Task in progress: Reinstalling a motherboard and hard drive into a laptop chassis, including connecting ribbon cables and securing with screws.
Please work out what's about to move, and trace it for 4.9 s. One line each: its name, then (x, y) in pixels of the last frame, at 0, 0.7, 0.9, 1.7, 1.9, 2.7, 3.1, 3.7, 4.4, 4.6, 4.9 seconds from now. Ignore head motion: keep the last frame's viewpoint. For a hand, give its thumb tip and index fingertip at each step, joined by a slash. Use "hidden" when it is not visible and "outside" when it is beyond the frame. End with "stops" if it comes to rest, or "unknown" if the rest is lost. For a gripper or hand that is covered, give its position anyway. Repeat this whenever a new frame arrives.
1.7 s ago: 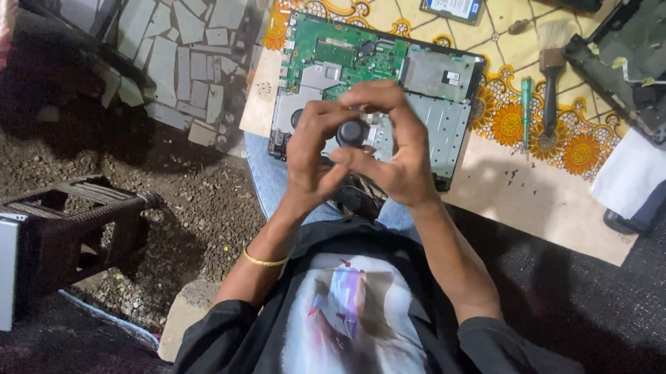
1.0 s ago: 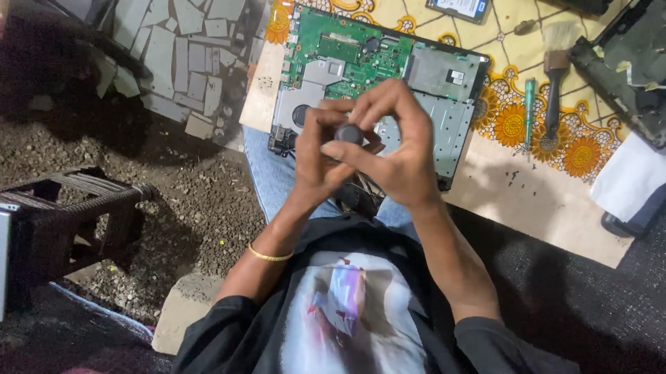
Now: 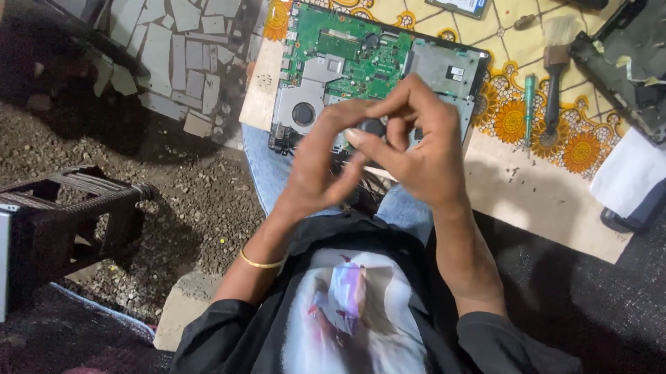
blue-handled screwdriver: (371, 130) (364, 132) (370, 136) (372, 153) (364, 156) (224, 165) (230, 173) (272, 192) (277, 199) (280, 193) (285, 196)
left hand: (364, 158)/(369, 112) (358, 154)/(348, 103) (365, 162)/(364, 120) (379, 179)/(370, 141) (371, 175)/(365, 141) (197, 130)/(214, 133) (209, 142)/(223, 147) (267, 166)/(268, 166) (285, 181)/(282, 182) (289, 177)/(284, 177) (305, 191)/(294, 184)
right hand: (355, 139)/(376, 119) (353, 150)/(365, 121) (353, 150)/(376, 132) (361, 163)/(387, 153) (355, 160)/(381, 154) (356, 161)/(363, 144) (355, 160)/(364, 146) (386, 164)/(391, 161) (451, 191)/(459, 192) stops

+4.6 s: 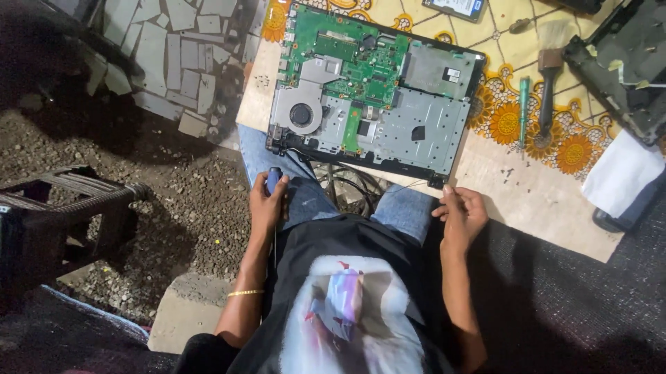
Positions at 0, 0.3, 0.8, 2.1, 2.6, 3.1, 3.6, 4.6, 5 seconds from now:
blue-handled screwdriver: (275, 193) (280, 196) (307, 207) (329, 203) (341, 54) (367, 6) (369, 6) (373, 7) (378, 13)
laptop hard drive: (454, 7) (454, 7) (454, 7) (444, 10) (499, 188) (573, 253) (475, 169) (531, 64) (557, 175)
left hand: (284, 177)/(280, 177) (300, 191)/(289, 185) (317, 219)/(320, 200) (331, 216)/(345, 198) (345, 83)/(339, 54) (371, 16)/outside (375, 13)/(369, 2) (377, 5)/outside (373, 10)/(368, 2)
right hand: (447, 188)/(453, 191) (445, 188)/(451, 192) (443, 190)/(449, 193) (428, 34)/outside (538, 207)/(506, 159) (609, 281)/(580, 222) (496, 178)/(486, 169) (531, 87)/(537, 70) (559, 194)/(548, 164)

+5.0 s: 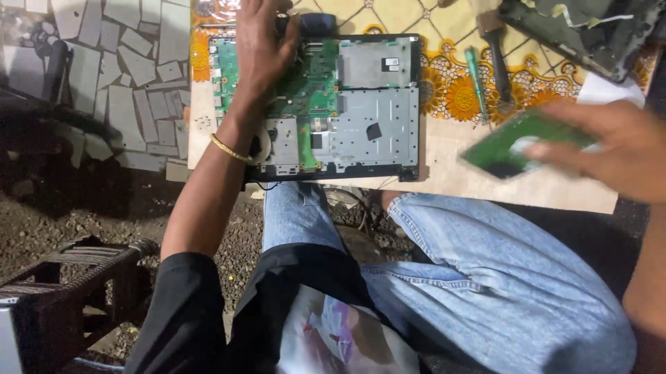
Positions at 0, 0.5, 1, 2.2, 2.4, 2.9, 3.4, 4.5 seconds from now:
laptop hard drive: (526, 143) outside outside (465, 57) (463, 56) (492, 23) (502, 35) (512, 36)
paintbrush with black handle: (492, 36) (496, 20) (549, 69) (446, 139) (448, 142) (488, 176) (503, 173) (475, 147)
left hand: (298, 16)/(290, 10) (515, 68)/(524, 55) (539, 106)/(552, 85) (398, 176)/(391, 163) (388, 194)/(381, 181) (447, 225)/(457, 214) (458, 218)/(461, 208) (430, 198)/(432, 187)
right hand: (541, 157)/(524, 127) outside outside (499, 46)/(500, 3) (491, 55)/(485, 18) (523, 33)/outside (527, 43)/(524, 12) (529, 33)/outside

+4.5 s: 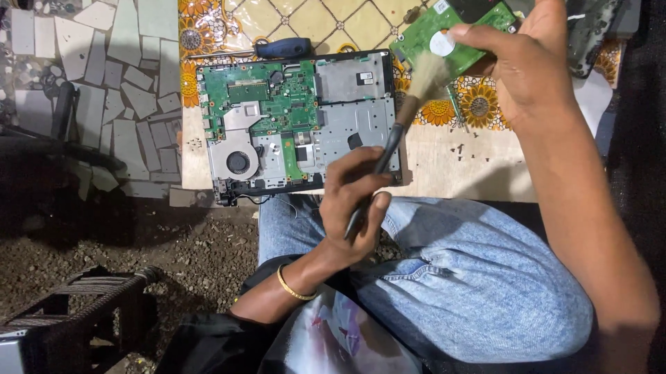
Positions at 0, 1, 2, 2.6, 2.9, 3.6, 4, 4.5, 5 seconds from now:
laptop hard drive: (452, 39) (462, 39) (455, 37) (416, 58) (383, 61) (364, 86) (378, 60) (376, 76) (376, 79)
paintbrush with black handle: (395, 135) (355, 169) (339, 199) (206, 102) (212, 100) stops
left hand: (388, 193)/(389, 182) (360, 183)/(368, 169) (330, 219)/(341, 213) (234, 141)/(225, 125) (240, 141)/(231, 127) (240, 136)/(235, 125) stops
right hand: (465, 36)/outside (473, 38)/outside (481, 30)/outside (431, 40)/(418, 23) (396, 62)/(396, 31) (362, 94)/(356, 77) (384, 56)/(379, 43) (379, 55)/(385, 52) (401, 64)/(397, 70)

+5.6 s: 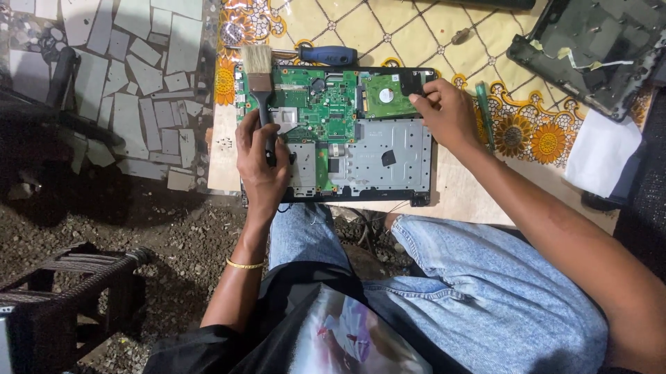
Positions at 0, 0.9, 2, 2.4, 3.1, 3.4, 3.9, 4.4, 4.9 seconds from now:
paintbrush with black handle: (262, 97) (265, 96) (263, 94) (263, 94) (266, 88) (265, 90) (264, 98) (256, 104) (400, 173)
left hand: (281, 139)/(281, 127) (282, 143)/(279, 128) (281, 140)/(279, 127) (280, 142)/(278, 128) (280, 143)/(278, 128) (281, 143)/(278, 128) (280, 142)/(279, 128) (260, 137)/(262, 124) (369, 198)/(372, 179)
right hand: (414, 97)/(424, 91) (398, 126)/(404, 66) (414, 119)/(416, 68) (413, 107)/(419, 73) (417, 91)/(421, 67) (429, 85)/(419, 66) (408, 129)/(413, 87) (455, 108)/(456, 105) (377, 221)/(375, 188)

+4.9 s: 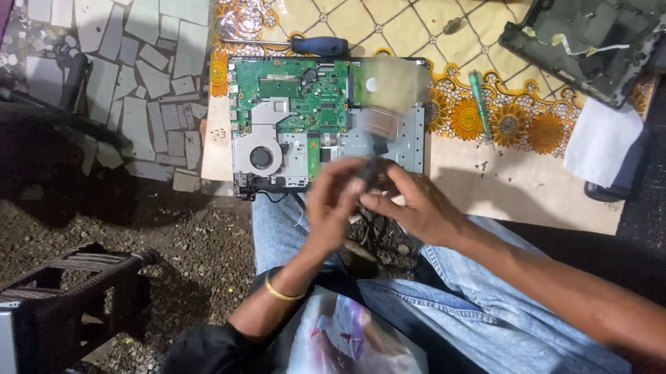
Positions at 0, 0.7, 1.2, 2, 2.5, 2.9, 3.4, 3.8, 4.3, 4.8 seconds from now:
paintbrush with black handle: (377, 140) (444, 56) (431, 59) stops
small magnet with screws: (453, 26) (453, 26) (461, 33) (439, 113) (430, 152) (426, 154) (414, 147) (399, 155) (395, 160) (393, 159)
left hand: (358, 180)/(361, 161) (255, 166)/(257, 159) (260, 164)/(262, 159) (258, 156)/(258, 148) (255, 158)/(255, 154) (255, 158)/(255, 153) (260, 159)/(259, 151) (329, 167)/(334, 160) (395, 170)/(397, 162) (391, 164)/(395, 163)
right hand: (366, 201)/(366, 171) (454, 71)/(454, 55) (477, 31)/(463, 27) (452, 112)/(451, 73) (442, 152)/(447, 132) (439, 155)/(446, 136) (433, 155)/(437, 134) (411, 159)/(408, 139) (408, 164)/(406, 145) (405, 163)/(404, 146)

